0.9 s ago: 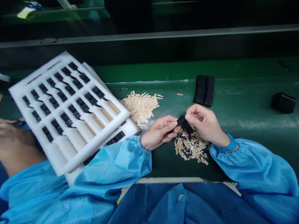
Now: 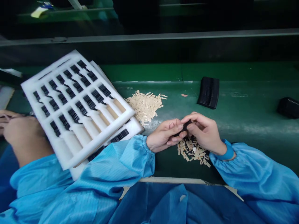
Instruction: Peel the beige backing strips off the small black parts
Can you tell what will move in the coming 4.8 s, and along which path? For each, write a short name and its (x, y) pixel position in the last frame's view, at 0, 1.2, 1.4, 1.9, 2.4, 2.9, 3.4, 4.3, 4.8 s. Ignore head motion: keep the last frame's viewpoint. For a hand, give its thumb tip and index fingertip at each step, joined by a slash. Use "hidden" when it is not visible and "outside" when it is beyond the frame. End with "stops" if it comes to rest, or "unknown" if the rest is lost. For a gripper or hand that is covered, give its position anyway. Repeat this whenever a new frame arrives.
small black plastic part: (184, 127) (183, 71) stops
small black plastic part: hidden (212, 105) (211, 107) (173, 117) (170, 117) (172, 119) (172, 121) (174, 125) (174, 123)
small black and gold flex cable: hidden hidden hidden hidden (181, 135) (183, 124) (182, 124) (183, 129) (184, 125)
left hand: (186, 126)/(182, 128) (177, 115)/(180, 121) (177, 115)/(180, 120) (177, 113)/(174, 117) (174, 111)/(172, 114) (182, 120)/(175, 125) (180, 122)/(178, 123) (179, 128)/(181, 129) (181, 124)/(181, 122)
right hand: (185, 125)/(182, 122) (210, 105)/(209, 105) (210, 107)/(210, 106) (186, 127)/(187, 125) (189, 132)/(192, 130) (186, 129)/(190, 124) (183, 124)/(183, 126) (184, 126)/(184, 128) (186, 123)/(186, 124)

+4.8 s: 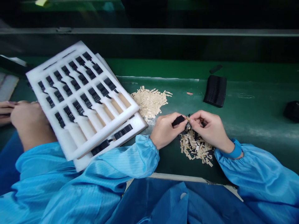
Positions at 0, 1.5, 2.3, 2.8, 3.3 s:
small black plastic part: (178, 121) (179, 122) (169, 111) (167, 110) (165, 110)
small black and gold flex cable: (188, 123) (186, 127) (181, 112) (178, 110) (178, 106)
left hand: (185, 122)/(186, 121) (181, 124)/(184, 124) (175, 112)/(176, 113) (177, 109)/(175, 111) (174, 108)/(173, 109)
right hand: (191, 121)/(190, 122) (189, 123)/(188, 125) (195, 116)/(193, 118) (188, 117)/(182, 115) (195, 112)/(192, 115)

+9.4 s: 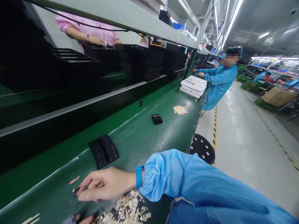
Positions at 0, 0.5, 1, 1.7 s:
small black plastic part: hidden (87, 215) (80, 218) (74, 220)
small black and gold flex cable: (76, 191) hidden hidden (78, 197)
right hand: (73, 213)/(81, 197) (82, 212)/(79, 212) outside/(55, 219) (79, 198)/(87, 192)

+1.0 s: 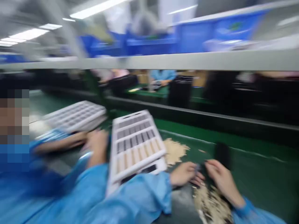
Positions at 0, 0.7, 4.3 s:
small black plastic part: (197, 169) (190, 166) hidden
small black and gold flex cable: hidden (196, 159) outside
left hand: (202, 177)/(202, 175) (194, 167)/(192, 164) unknown
right hand: (187, 159)/(185, 155) (197, 160)/(199, 162) outside

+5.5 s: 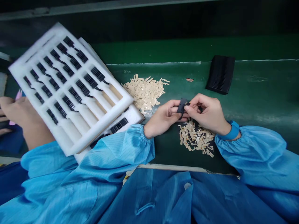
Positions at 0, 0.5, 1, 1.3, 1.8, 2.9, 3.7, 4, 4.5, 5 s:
left hand: (186, 115)/(187, 105) (187, 115)/(187, 105) (186, 115)/(186, 105) (187, 115)/(187, 105) (187, 115)/(187, 104) (184, 112)/(182, 107) (184, 113)/(182, 109) (183, 114)/(183, 110) stops

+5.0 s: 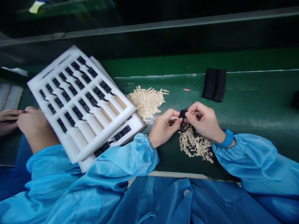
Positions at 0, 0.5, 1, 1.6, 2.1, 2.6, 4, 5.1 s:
right hand: (186, 115)/(190, 116) (188, 115)/(188, 114) (187, 115)/(189, 113) (190, 109)/(193, 111) (191, 108)/(194, 111) (190, 109)/(193, 111) (187, 115)/(179, 112) (189, 117)/(179, 109)

